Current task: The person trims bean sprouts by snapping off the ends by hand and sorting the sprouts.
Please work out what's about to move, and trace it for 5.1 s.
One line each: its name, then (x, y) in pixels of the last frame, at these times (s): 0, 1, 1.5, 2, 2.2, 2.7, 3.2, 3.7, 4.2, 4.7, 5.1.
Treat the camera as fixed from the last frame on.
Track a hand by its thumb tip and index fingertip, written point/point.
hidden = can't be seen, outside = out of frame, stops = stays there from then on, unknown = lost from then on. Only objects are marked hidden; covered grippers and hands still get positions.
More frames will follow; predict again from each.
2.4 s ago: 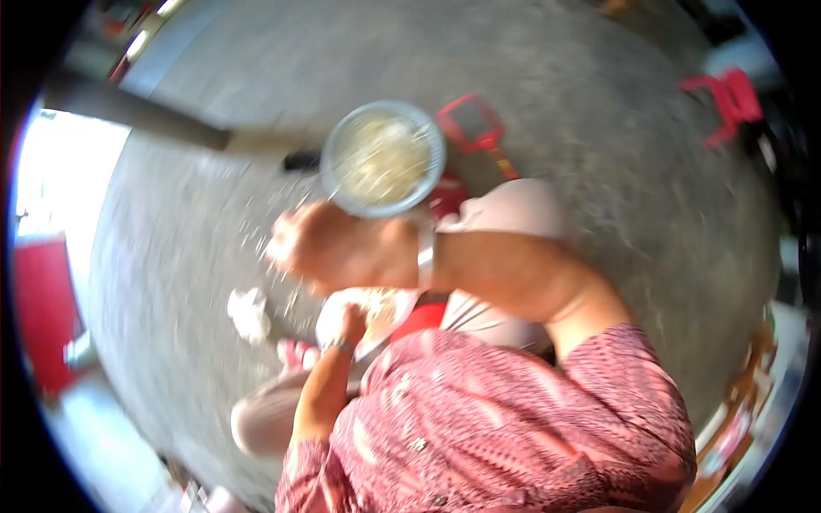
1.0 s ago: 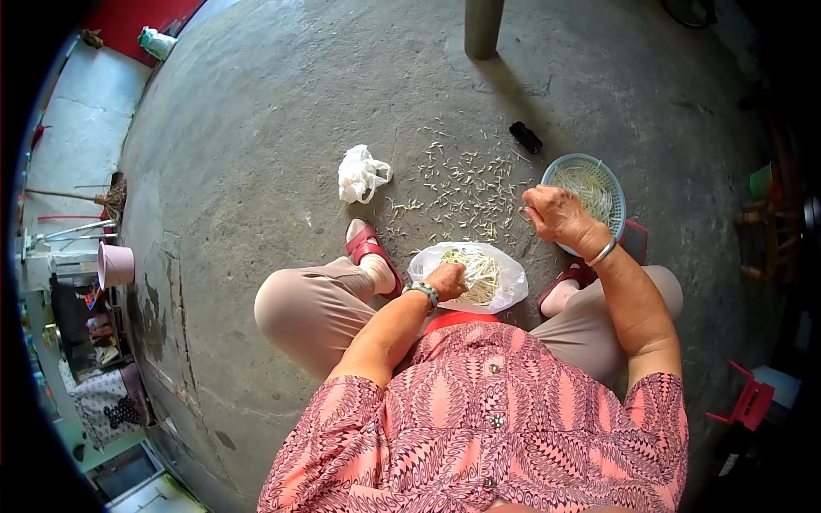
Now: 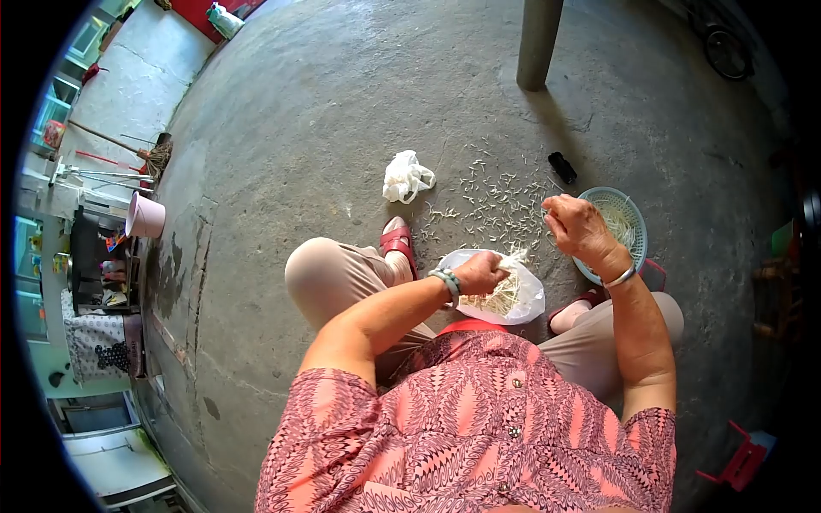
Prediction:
bunch of bean sprouts: (505, 265) (477, 195) (482, 197) (485, 198) (491, 201) (494, 202) (504, 213) (497, 210) (501, 214) (510, 226) (505, 223)
left hand: (508, 274)/(498, 276) (481, 180)/(494, 194) (489, 194)/(505, 203) (495, 200)/(505, 206) (501, 206)/(510, 210) (507, 210)/(516, 217) (513, 224)/(516, 233) (509, 221)/(508, 231) (512, 229)/(512, 239) (516, 245)/(517, 252) (516, 237)/(519, 247)
right hand: (548, 218)/(550, 209) (530, 220)/(531, 232) (535, 199)/(533, 203) (512, 232)/(513, 235) (510, 237)/(512, 241) (526, 212)/(524, 211) (531, 219)/(528, 217) (535, 216)/(534, 212) (533, 201)/(527, 191) (525, 210)/(508, 208) (519, 223)/(514, 229)

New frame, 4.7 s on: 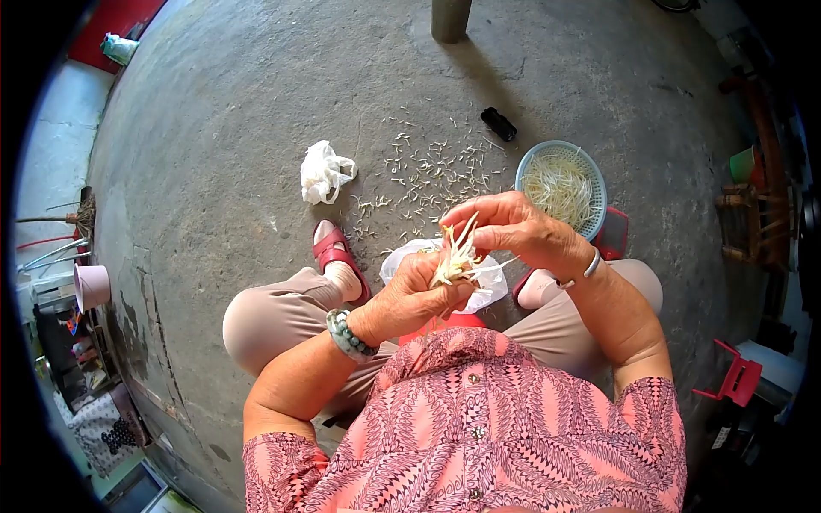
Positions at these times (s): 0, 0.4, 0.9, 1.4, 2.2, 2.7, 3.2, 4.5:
bunch of bean sprouts: (455, 259) (449, 255) (418, 247) (411, 234) (411, 232) (418, 236) (418, 236) (435, 243)
left hand: (468, 285)/(470, 290) (466, 276)/(472, 281) (437, 260)/(447, 259) (428, 238)/(443, 239) (438, 242)/(439, 227) (442, 251)/(443, 235) (440, 245)/(444, 231) (452, 262)/(459, 243)
right hand: (472, 239)/(449, 232) (467, 250)/(461, 256) (476, 242)/(477, 256) (490, 230)/(486, 243) (458, 265)/(463, 262) (472, 232)/(465, 217) (466, 236)/(457, 226) (467, 250)/(459, 232)

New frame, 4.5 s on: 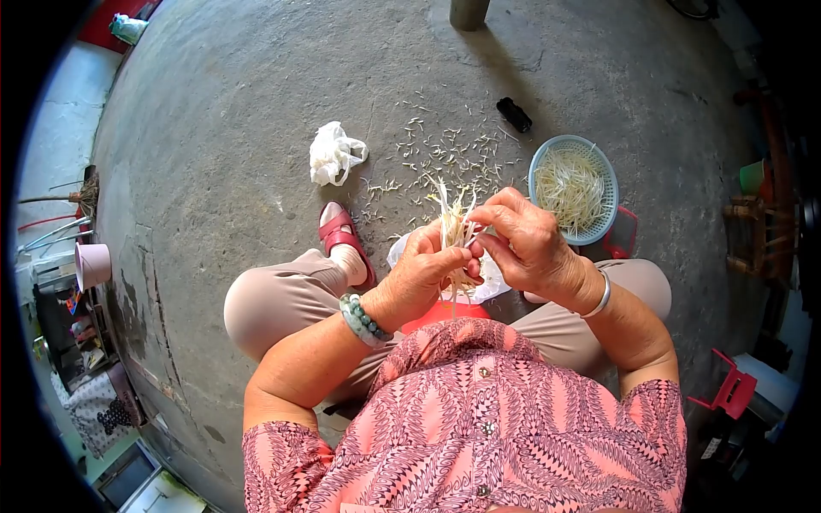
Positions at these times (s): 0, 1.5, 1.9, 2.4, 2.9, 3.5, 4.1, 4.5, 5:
left hand: (469, 249)/(477, 231) (472, 245)/(476, 234) (467, 247)/(472, 236) (468, 245)/(475, 239) (470, 247)/(474, 242) (474, 250)/(478, 250) (479, 259)/(484, 253) (470, 244)/(473, 237) (473, 248)/(477, 244)
right hand: (485, 238)/(480, 219) (489, 245)/(478, 225) (490, 246)/(481, 228) (501, 233)/(489, 224) (488, 231)/(481, 213) (492, 231)/(500, 229) (498, 217)/(494, 222) (496, 235)/(501, 229) (515, 209)/(511, 201)

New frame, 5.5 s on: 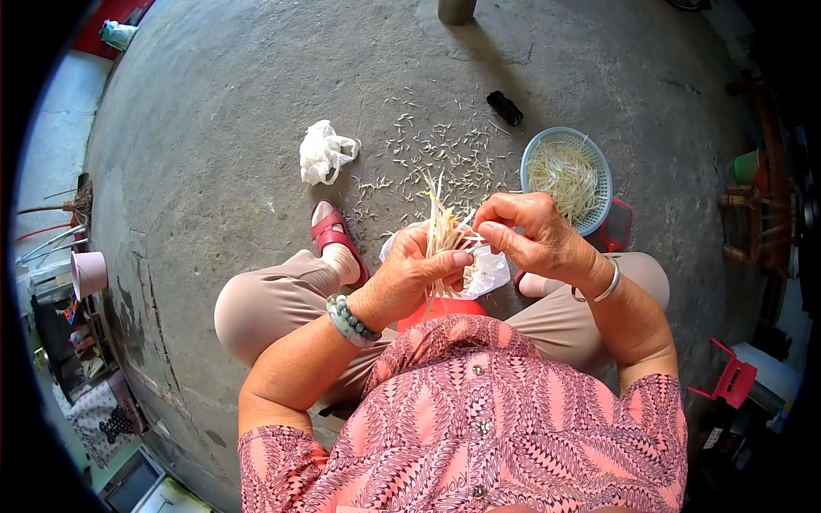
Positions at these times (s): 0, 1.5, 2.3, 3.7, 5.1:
bunch of bean sprouts: (443, 232) (459, 238) (463, 244) (456, 237) (448, 235)
left hand: (465, 250)/(471, 237) (463, 252)/(477, 259) (471, 257)/(478, 276) (468, 253)/(473, 259) (469, 254)/(473, 248)
right hand: (481, 230)/(483, 228) (485, 231)/(482, 231) (497, 206)/(503, 207) (504, 200)/(508, 194) (491, 216)/(488, 203)

